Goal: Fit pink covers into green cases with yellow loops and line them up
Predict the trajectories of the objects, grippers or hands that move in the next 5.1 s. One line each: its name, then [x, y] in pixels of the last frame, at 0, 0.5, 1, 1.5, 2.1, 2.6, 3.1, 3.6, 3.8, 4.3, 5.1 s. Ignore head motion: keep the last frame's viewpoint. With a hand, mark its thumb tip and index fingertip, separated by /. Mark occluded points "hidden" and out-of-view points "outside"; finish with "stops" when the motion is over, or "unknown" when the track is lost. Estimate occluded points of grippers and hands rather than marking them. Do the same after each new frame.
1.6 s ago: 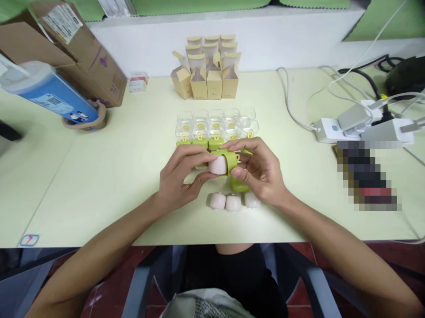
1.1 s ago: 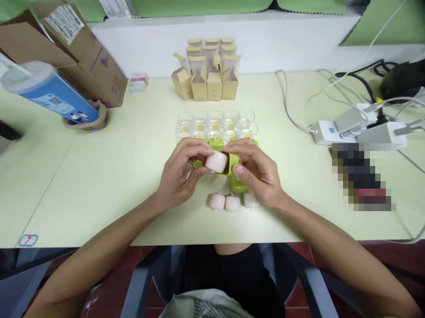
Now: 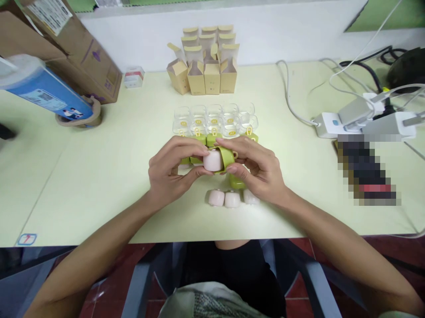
pink rounded cover: [212, 161] [210, 170] [211, 169] [215, 176] [214, 174] [207, 171] [210, 169] [214, 163] [205, 156] [197, 162] [211, 163]
green case with yellow loop: [226, 157] [220, 158] [217, 156] [221, 165] [221, 163] [217, 166] [220, 165] [224, 160] [218, 156] [209, 159] [221, 156]
left hand: [217, 181]/[209, 154] [222, 191]/[216, 162] [227, 187]/[214, 160] [230, 195]/[217, 167] [228, 193]/[214, 167] [226, 195]/[212, 164] [221, 188]/[211, 157] [225, 182]/[219, 154] [214, 170]/[209, 145] [224, 183]/[219, 148] [214, 177]/[210, 133]
right hand: [224, 171]/[215, 148] [229, 177]/[230, 171] [219, 181]/[216, 173] [224, 181]/[224, 181] [223, 183]/[224, 182] [214, 186]/[206, 156] [216, 178]/[207, 153] [219, 173]/[211, 150] [219, 172]/[221, 142] [224, 167]/[225, 166] [220, 174]/[215, 147]

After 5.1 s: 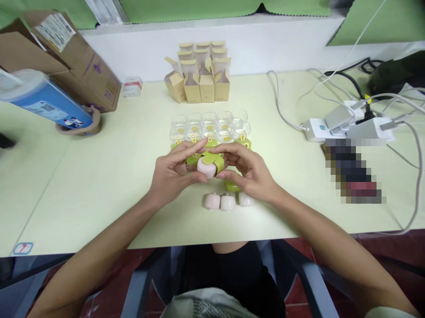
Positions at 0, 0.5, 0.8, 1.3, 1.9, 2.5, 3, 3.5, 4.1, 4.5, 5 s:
pink rounded cover: [206, 168] [207, 170] [209, 171] [223, 145] hidden hidden hidden hidden hidden hidden hidden
green case with yellow loop: [214, 162] [209, 158] [210, 159] [227, 137] [225, 146] stops
pink rounded cover: [212, 201] [212, 201] [212, 201] [212, 201] [212, 201] [212, 201] [212, 201] [212, 202] [203, 181] stops
green case with yellow loop: [232, 186] [232, 186] [232, 186] [232, 186] [232, 186] [232, 186] [232, 186] [232, 186] [227, 175] [208, 178] [210, 176]
left hand: [209, 181]/[204, 140] [199, 164]/[200, 136] [201, 162]/[200, 138] [178, 141]/[182, 133] [170, 149]/[178, 146] [172, 149]/[178, 146] [171, 146]/[175, 143] [215, 213]/[218, 196] [202, 189]/[202, 177] [202, 190]/[198, 175] [203, 192]/[198, 177]
right hand: [214, 178]/[209, 153] [216, 173]/[210, 152] [216, 175]/[208, 150] [227, 149]/[225, 129] [232, 146]/[221, 143] [229, 148]/[221, 144] [228, 149]/[220, 135] [247, 138]/[242, 144] [226, 179]/[215, 170] [211, 174]/[199, 166] [210, 182]/[199, 165]

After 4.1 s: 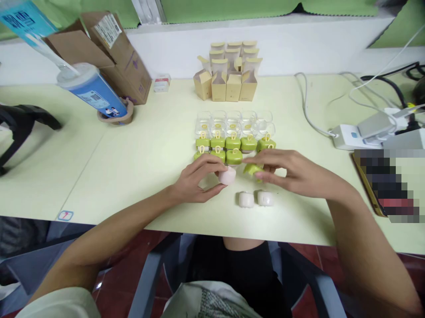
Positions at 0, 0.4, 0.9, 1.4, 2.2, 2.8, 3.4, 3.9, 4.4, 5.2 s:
pink rounded cover: [227, 175] [226, 174] [227, 176] [226, 176] [226, 183] [229, 188] [229, 182] [223, 176] [231, 160] [214, 172]
green case with yellow loop: [253, 171] [237, 170] [238, 169] [238, 168] [231, 170] [235, 177] [237, 173] [235, 173] [241, 161] [225, 171]
left hand: [225, 182]/[228, 171] [226, 183]/[227, 167] [228, 184]/[226, 169] [230, 183]/[224, 168] [234, 204]/[226, 175] [240, 208]/[229, 183] [237, 198]/[228, 181] [233, 202]/[222, 169] [235, 184]/[230, 161] [231, 183]/[235, 158]
right hand: [251, 175]/[239, 166] [239, 167]/[227, 160] [238, 175]/[227, 158] [239, 174]/[226, 159] [231, 192]/[236, 187] [234, 193]/[238, 192] [237, 191]/[236, 188] [228, 197]/[228, 162] [234, 177]/[233, 152] [241, 170]/[242, 174]

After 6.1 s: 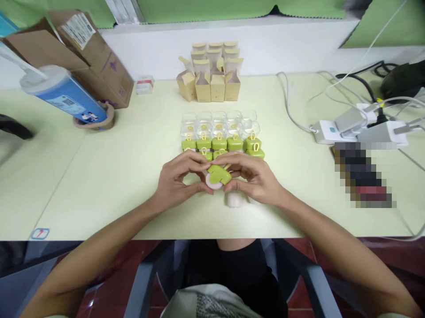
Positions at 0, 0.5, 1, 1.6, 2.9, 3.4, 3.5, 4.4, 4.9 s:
pink rounded cover: [212, 182] [222, 175] hidden hidden hidden hidden hidden hidden hidden
green case with yellow loop: [220, 175] [228, 167] [236, 156] stops
pink rounded cover: [234, 200] [234, 200] [234, 200] [234, 200] [235, 202] [229, 202] [228, 195] [217, 181] [218, 183]
green case with yellow loop: [252, 143] [252, 143] hidden hidden [263, 150] [272, 148] [286, 128] [231, 176] [226, 170]
left hand: [216, 194]/[213, 172] [208, 172]/[208, 172] [196, 161]/[195, 158] [195, 161]/[193, 155] [233, 210]/[235, 197] [231, 209]/[234, 200] [228, 203]/[231, 190] [221, 188]/[217, 173] [227, 203]/[223, 177]
right hand: [219, 192]/[211, 166] [229, 183]/[221, 157] [239, 162]/[233, 153] [233, 166]/[228, 155] [262, 150]/[260, 145] [268, 155]/[276, 142] [273, 139]/[285, 121] [229, 194]/[224, 167] [227, 194]/[227, 188]

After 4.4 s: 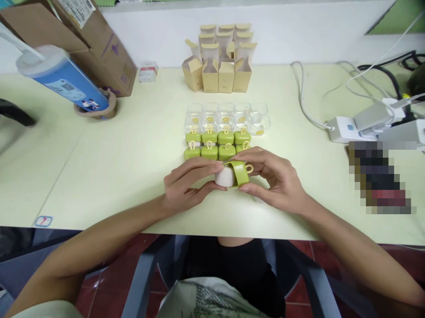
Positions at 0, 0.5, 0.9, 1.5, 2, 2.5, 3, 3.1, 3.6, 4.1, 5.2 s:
pink rounded cover: [224, 177] [225, 179] [227, 190] [230, 186] [228, 187] [229, 184] [234, 159] [235, 157] [250, 139] [270, 123] hidden
green case with yellow loop: [239, 172] [234, 165] [234, 176] [235, 175] [235, 178] [235, 178] [247, 161] [250, 157] [262, 141] [281, 121] [260, 137]
left hand: [228, 184]/[225, 168] [233, 201]/[231, 173] [238, 212]/[230, 186] [234, 198]/[233, 187] [235, 196]/[232, 186] [235, 196]/[232, 185] [228, 186]/[231, 171] [225, 183]/[227, 172] [219, 181]/[233, 161] [187, 144]/[191, 140] [189, 138]/[188, 135]
right hand: [236, 192]/[233, 162] [234, 191]/[234, 185] [230, 199]/[233, 193] [235, 194]/[231, 195] [234, 199]/[236, 193] [234, 196]/[235, 193] [238, 176]/[240, 146] [239, 176]/[242, 144] [251, 161]/[261, 129] [275, 134]/[283, 105] [261, 141]/[257, 137]

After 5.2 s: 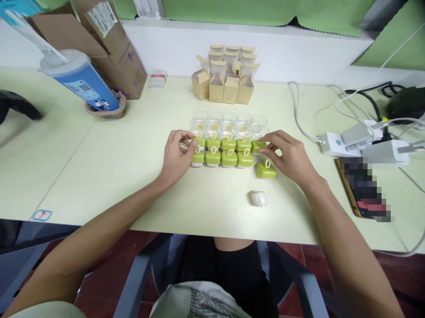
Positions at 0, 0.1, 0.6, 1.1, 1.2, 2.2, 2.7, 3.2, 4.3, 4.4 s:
pink rounded cover: [258, 198] [258, 198] [258, 198] [256, 196] [255, 193] [245, 174] [239, 175] [240, 178] [237, 174] [237, 172]
green case with yellow loop: [266, 170] [266, 170] [266, 170] [276, 161] [268, 153] [252, 166] [244, 164] [244, 170] stops
left hand: [194, 142]/[194, 139] [194, 141]/[193, 138] [194, 138]/[190, 136] [264, 213]/[266, 199] [256, 199]/[264, 194] [242, 181]/[250, 171] [248, 190]/[243, 168] [248, 191]/[242, 171] [247, 190]/[241, 166] [246, 189]/[240, 164]
right hand: [261, 149]/[257, 146] [261, 148]/[256, 144] [269, 143]/[265, 140] [277, 158]/[261, 152] [281, 148]/[264, 144] [262, 164]/[254, 159] [248, 182]/[252, 170] [246, 187]/[248, 183] [241, 190]/[248, 168] [239, 186]/[246, 158]

